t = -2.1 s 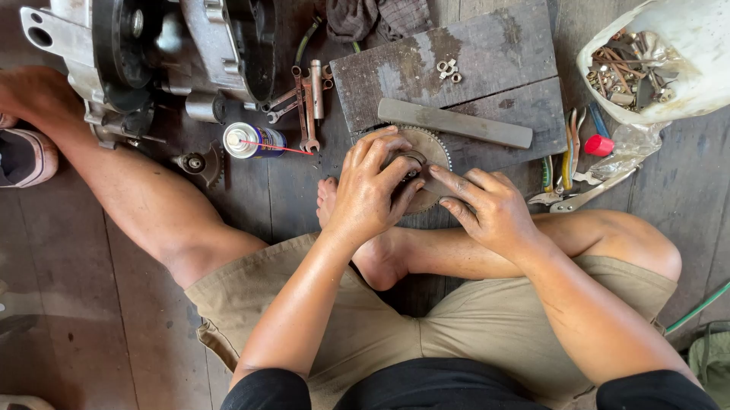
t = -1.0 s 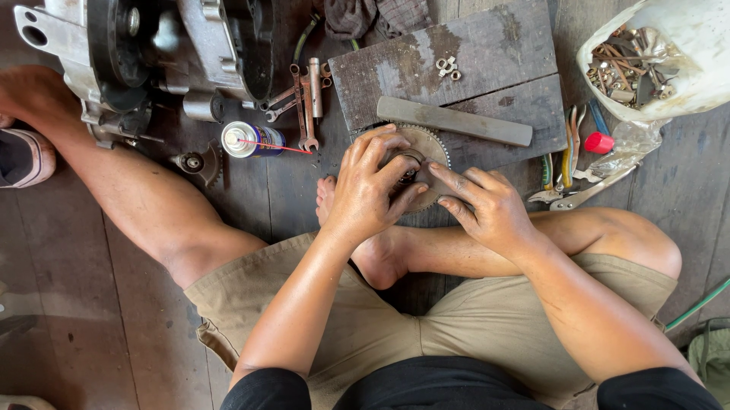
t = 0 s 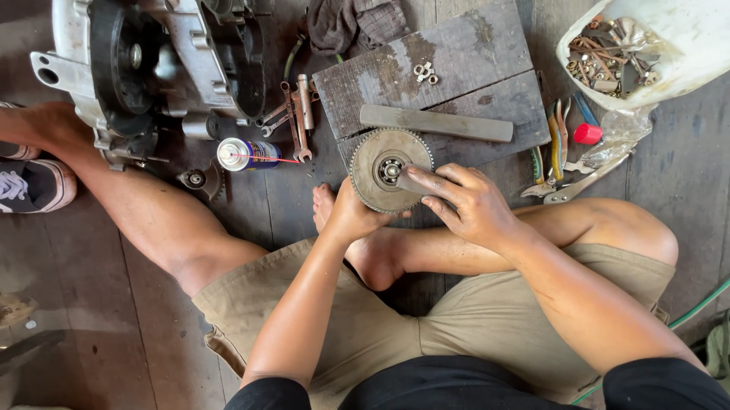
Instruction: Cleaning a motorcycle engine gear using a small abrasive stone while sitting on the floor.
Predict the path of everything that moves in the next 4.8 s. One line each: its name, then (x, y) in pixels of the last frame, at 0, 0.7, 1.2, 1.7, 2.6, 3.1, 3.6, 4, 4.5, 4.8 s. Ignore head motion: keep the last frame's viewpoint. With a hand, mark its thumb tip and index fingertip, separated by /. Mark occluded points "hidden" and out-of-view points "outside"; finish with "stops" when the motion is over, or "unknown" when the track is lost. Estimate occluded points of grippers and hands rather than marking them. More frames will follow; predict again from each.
toothed metal gear with shaft: (391, 170) (386, 177) (389, 175) (394, 176) (399, 174) (400, 186) (395, 239) (410, 283) (425, 299) (416, 290)
small flat abrasive stone: (413, 182) (404, 190) (408, 196) (416, 188) (428, 177) (427, 183) (428, 245) (447, 280) (407, 306) (430, 293)
left hand: (414, 216)/(394, 178) (419, 197)/(399, 176) (413, 187)/(395, 178) (409, 182)/(393, 182) (409, 186)/(389, 184) (412, 194)/(394, 188) (400, 238)/(393, 218) (419, 291)/(405, 259) (406, 323)/(406, 293) (397, 319)/(418, 270)
right hand: (426, 198)/(408, 170) (419, 208)/(399, 181) (426, 213)/(406, 187) (432, 206)/(414, 180) (438, 192)/(422, 169) (439, 203)/(419, 180) (439, 259)/(437, 223) (457, 289)/(455, 282) (429, 301)/(414, 302) (449, 301)/(446, 304)

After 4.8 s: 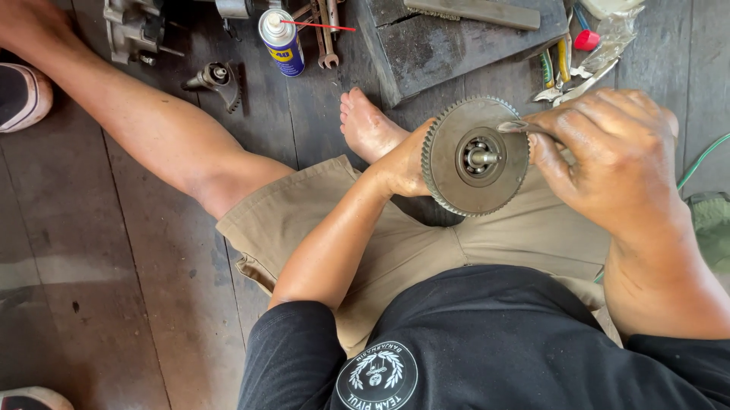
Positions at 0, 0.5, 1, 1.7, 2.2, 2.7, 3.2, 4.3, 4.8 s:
toothed metal gear with shaft: (477, 156) (478, 158) (483, 156) (481, 168) (479, 196) (480, 143) (479, 148) (484, 208) (474, 231)
small flat abrasive stone: (517, 128) (513, 138) (511, 137) (497, 149) (522, 147) (549, 146) (524, 152) hidden hidden
left hand: (458, 193)/(477, 136) (461, 189)/(459, 167) (466, 188)/(467, 158) (463, 197)/(466, 169) (454, 221)/(465, 194) (473, 170)/(468, 136) (469, 137)/(464, 116) (460, 232)/(470, 205) (451, 243)/(485, 220)
right hand: (537, 130)/(539, 128) (530, 143)/(526, 133) (515, 142)/(519, 137) (503, 153)/(500, 148) (509, 183)/(482, 181) (542, 144)/(552, 132) (521, 147)/(523, 149) (518, 200)/(494, 192) (508, 250)/(503, 248)

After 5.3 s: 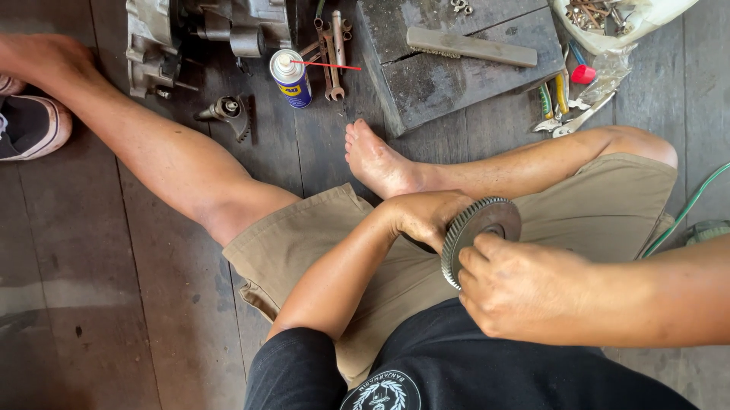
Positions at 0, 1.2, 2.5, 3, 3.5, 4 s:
toothed metal gear with shaft: (479, 237) (474, 194) (473, 181) (467, 181) stops
small flat abrasive stone: hidden (523, 213) (510, 186) (506, 186) (497, 174) (501, 172)
left hand: (454, 268)/(469, 241) (465, 182)/(460, 161) (464, 196)/(457, 174) (462, 204)/(451, 181) (459, 205)/(449, 182) (461, 207)/(455, 187)
right hand: (486, 295)/(487, 281) (498, 208)/(496, 208) (517, 188)/(508, 181) (512, 186)/(506, 180) (504, 178)/(499, 168) (509, 178)/(501, 169)

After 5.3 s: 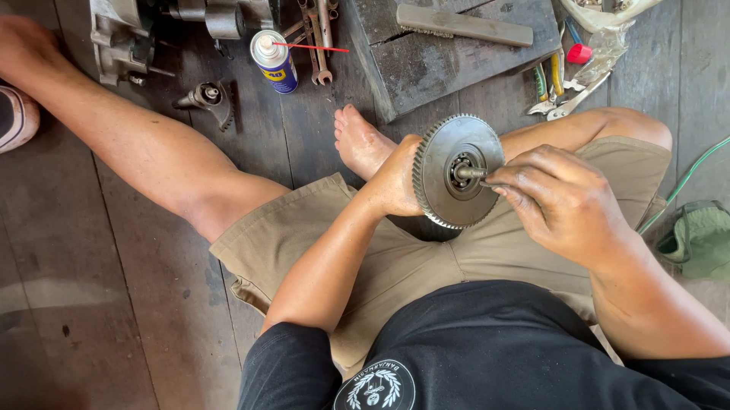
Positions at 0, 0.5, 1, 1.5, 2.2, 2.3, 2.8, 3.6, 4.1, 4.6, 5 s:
toothed metal gear with shaft: (460, 171) (467, 180) (470, 185) (477, 193) (472, 185) (474, 183) (473, 177) (446, 183) (433, 180) (439, 183) (433, 160)
small flat abrasive stone: (493, 184) (508, 150) (503, 151) (496, 152) (495, 143) (504, 145) (495, 138) hidden hidden (471, 144) (450, 157)
left hand: (451, 197)/(445, 177) (456, 207)/(452, 182) (460, 208)/(455, 187) (463, 220)/(462, 190) (465, 205)/(467, 180) (467, 205)/(467, 179) (465, 199)/(461, 173) (470, 187)/(466, 153) (472, 177)/(465, 146) (444, 204)/(436, 183) (450, 192)/(437, 177)
right hand: (504, 190)/(493, 182) (507, 155)/(508, 145) (501, 155)/(499, 148) (494, 157)/(491, 144) (507, 159)/(502, 111) (508, 160)/(509, 112) (498, 153)/(501, 127) (493, 164)/(478, 147) (462, 165)/(451, 153) (472, 153)/(468, 146) (460, 148)/(455, 146)

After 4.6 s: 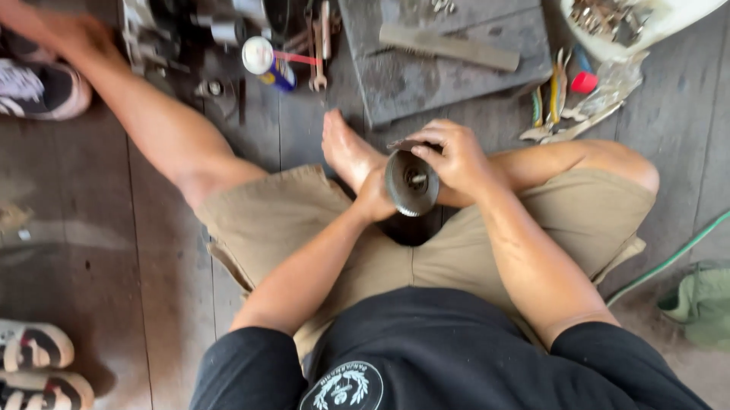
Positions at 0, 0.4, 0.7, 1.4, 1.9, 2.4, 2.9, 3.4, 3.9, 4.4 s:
toothed metal gear with shaft: (412, 181) (403, 159) (399, 156) (392, 158) (390, 162) (392, 163) (401, 165) (403, 156) (403, 159) (401, 162)
small flat abrasive stone: (411, 143) (391, 153) (387, 142) (384, 145) (381, 148) (387, 142) (392, 137) (397, 132) (396, 133) (392, 136)
left hand: (414, 201)/(409, 181) (414, 189)/(405, 175) (405, 180)/(401, 165) (407, 184)/(395, 168) (407, 187)/(397, 172) (406, 188)/(397, 173) (403, 194)/(390, 182) (412, 182)/(399, 170) stops
right hand: (411, 152)/(408, 145) (402, 147)/(394, 143) (400, 142)/(390, 140) (391, 147)/(379, 142) (392, 147)/(382, 138) (392, 148)/(385, 137) (402, 142)/(390, 136) (406, 134)/(397, 120) (407, 133)/(403, 127) (397, 139)/(392, 131)

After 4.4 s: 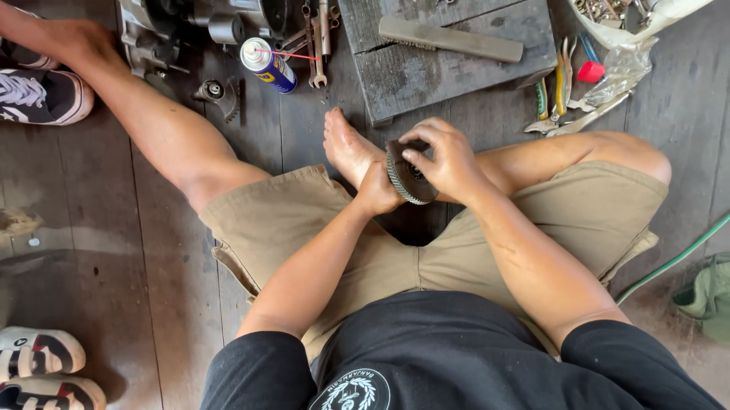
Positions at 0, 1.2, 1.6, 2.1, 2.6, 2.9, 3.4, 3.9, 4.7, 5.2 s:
toothed metal gear with shaft: (412, 173) (405, 167) (401, 168) (398, 168) (400, 168) (400, 165) (401, 161) (402, 168) stops
right hand: (408, 152)/(403, 144) (394, 179)/(397, 142) (388, 184)/(391, 136) (384, 200)/(380, 152) (388, 192)/(381, 146) (393, 191)/(385, 148) (397, 170)/(396, 132) (391, 200)/(382, 150) (409, 163)/(404, 142) (393, 183)/(387, 148)

